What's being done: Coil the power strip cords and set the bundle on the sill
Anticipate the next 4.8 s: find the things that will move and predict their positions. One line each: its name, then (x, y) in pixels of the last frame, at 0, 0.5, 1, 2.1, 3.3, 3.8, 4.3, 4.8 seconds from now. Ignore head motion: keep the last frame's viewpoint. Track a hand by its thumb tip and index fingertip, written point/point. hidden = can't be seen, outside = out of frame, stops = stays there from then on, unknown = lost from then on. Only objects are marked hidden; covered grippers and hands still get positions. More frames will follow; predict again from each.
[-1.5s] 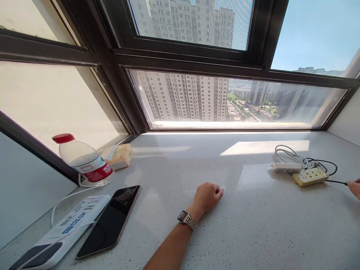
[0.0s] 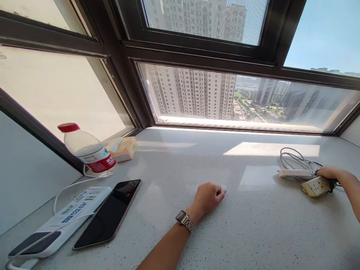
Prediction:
yellow power strip with black cord: (313, 182) (312, 179) (301, 173) (296, 190) (344, 183) (335, 180) (345, 187) outside
white power strip with grey cord: (292, 171) (292, 170) (286, 164) (288, 168) (312, 175) (298, 165) (304, 157) (303, 155)
left hand: (224, 190)/(213, 196) (224, 189)/(213, 196) (227, 186)/(216, 194) (238, 149)/(235, 136) (264, 160)/(249, 152) outside/(44, 119) unknown

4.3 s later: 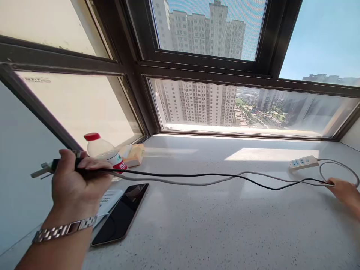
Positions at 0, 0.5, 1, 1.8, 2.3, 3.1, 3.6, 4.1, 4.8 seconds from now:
yellow power strip with black cord: (346, 192) (349, 206) (339, 203) (336, 203) (338, 205) (318, 202) (302, 201) (299, 200) (295, 200)
white power strip with grey cord: (303, 163) (298, 160) (292, 160) stops
right hand: (320, 180)/(327, 187) (243, 198)/(241, 166) (215, 176)/(214, 191) (216, 168)/(209, 183) (225, 188)/(235, 189) (240, 186)/(261, 190) (275, 156)/(263, 174) (258, 147)/(252, 166) (236, 161)/(225, 177)

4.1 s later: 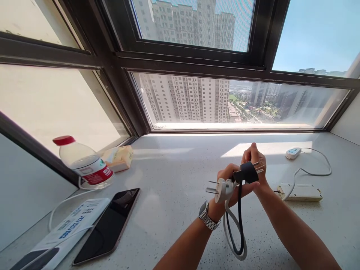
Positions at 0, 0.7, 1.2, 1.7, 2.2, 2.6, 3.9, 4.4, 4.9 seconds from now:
yellow power strip with black cord: (300, 193) (298, 194) (255, 193) (265, 197) (262, 214) (245, 215) hidden hidden (248, 213)
white power strip with grey cord: (293, 153) (293, 153) (292, 155) (292, 155) (292, 156) (295, 156) (255, 158) (264, 165) (257, 185)
left hand: (255, 183)/(244, 179) (207, 145)/(211, 167) unknown
right hand: (255, 141)/(251, 161) (233, 157)/(222, 175) (225, 192)/(232, 189) (230, 186)/(249, 186) (247, 200)/(262, 210) (250, 149)/(244, 173) (244, 156)/(263, 164) (266, 143)/(273, 164) (252, 141)/(257, 162)

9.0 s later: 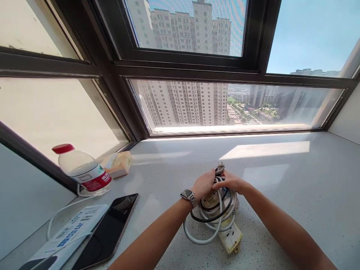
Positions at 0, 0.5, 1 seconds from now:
yellow power strip with black cord: (224, 227) (227, 234) (216, 200)
white power strip with grey cord: (231, 201) (233, 203) (226, 180)
left hand: (215, 185)/(215, 176) (233, 247)/(229, 195) (227, 222)/(230, 187)
right hand: (213, 189)/(213, 176) (217, 184)/(217, 176) (234, 168)/(232, 172)

